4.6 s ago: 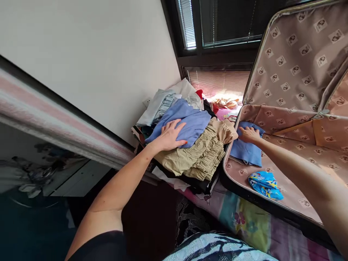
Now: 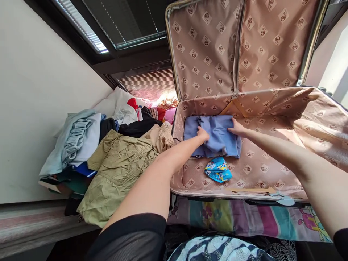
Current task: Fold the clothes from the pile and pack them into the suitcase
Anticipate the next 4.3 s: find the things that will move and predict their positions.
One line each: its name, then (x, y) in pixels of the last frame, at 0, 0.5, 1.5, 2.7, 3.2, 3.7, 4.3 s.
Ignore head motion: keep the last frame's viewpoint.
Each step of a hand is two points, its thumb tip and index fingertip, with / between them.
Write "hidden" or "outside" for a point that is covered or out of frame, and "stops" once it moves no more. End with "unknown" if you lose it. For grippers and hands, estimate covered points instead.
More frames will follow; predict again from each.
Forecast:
blue garment: (220, 136) (222, 136) (221, 139) (197, 183) stops
khaki green shorts: (119, 174) (119, 174) (119, 174) (113, 176) (22, 161) (114, 182) (125, 172)
left hand: (208, 135)/(202, 125) (212, 131)/(212, 123) (231, 172)/(228, 165) (78, 149)/(77, 140) outside (119, 175)/(126, 158) (91, 150)/(94, 151)
right hand: (228, 127)/(231, 116) (214, 134)/(213, 124) (213, 137)/(214, 128) (151, 156)/(148, 151) (102, 189)/(95, 165) (116, 164)/(117, 159) (151, 162)/(155, 150)

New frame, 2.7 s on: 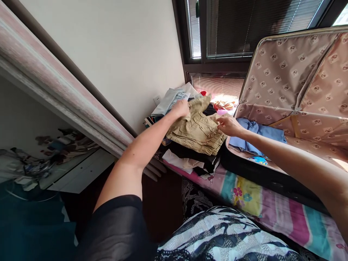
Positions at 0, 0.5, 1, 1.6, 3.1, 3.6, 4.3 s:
khaki green shorts: (197, 127) (194, 96) (206, 126) (200, 129) (199, 122) (203, 99) (201, 124)
left hand: (189, 105)/(185, 101) (181, 66)/(185, 69) (207, 125)/(210, 119) (185, 110)/(184, 112) (193, 112)/(196, 109) (203, 114)/(204, 118) (178, 125)/(180, 124)
right hand: (219, 126)/(215, 124) (197, 127)/(195, 116) (206, 119)/(205, 118) (217, 130)/(221, 125) (209, 120)/(212, 104) (219, 117)/(232, 86) unknown

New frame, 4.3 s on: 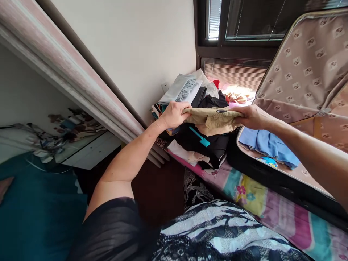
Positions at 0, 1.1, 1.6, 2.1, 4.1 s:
khaki green shorts: (213, 117) (212, 113) (213, 118) (232, 91) (275, 153)
left hand: (188, 115)/(190, 115) (197, 100)/(193, 98) (202, 127)/(212, 111) unknown

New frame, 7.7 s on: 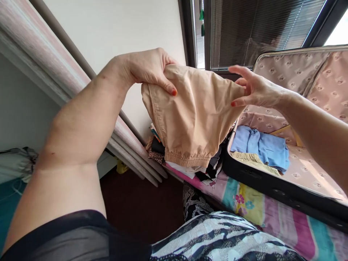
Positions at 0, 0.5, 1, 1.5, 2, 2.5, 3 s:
beige shorts: (190, 112) (205, 110) (205, 145) (207, 152) (207, 150) (202, 138) (199, 134)
left hand: (175, 97)/(176, 87) (174, 92)/(172, 89) (179, 154)/(178, 159) (183, 163)/(191, 157) (186, 154)/(190, 153) (181, 140)/(180, 141) (178, 130)/(177, 130)
right hand: (226, 101)/(223, 81) (231, 91)/(239, 91) (234, 152)/(227, 154) (231, 161)/(226, 156) (231, 154)/(224, 153) (218, 128)/(221, 126) (199, 141)/(190, 130)

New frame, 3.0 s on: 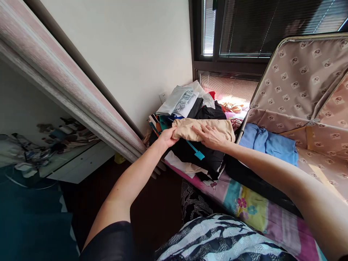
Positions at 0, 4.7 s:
beige shorts: (202, 130) (336, 200)
left hand: (179, 126)/(178, 125) (183, 98)/(173, 93)
right hand: (202, 139)/(192, 126) outside/(259, 236)

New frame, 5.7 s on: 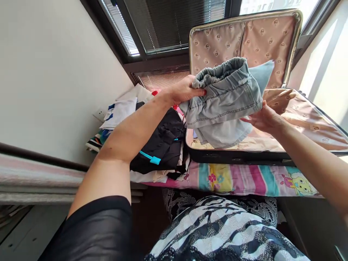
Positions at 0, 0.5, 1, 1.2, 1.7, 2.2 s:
light denim shorts: (226, 98) (268, 58) (234, 100) (250, 108) (289, 86) (286, 118)
left hand: (208, 92)/(207, 91) (243, 62)/(247, 52) (222, 83)/(234, 77) (225, 113)/(242, 106) (237, 102)/(261, 80) (236, 133)/(258, 139)

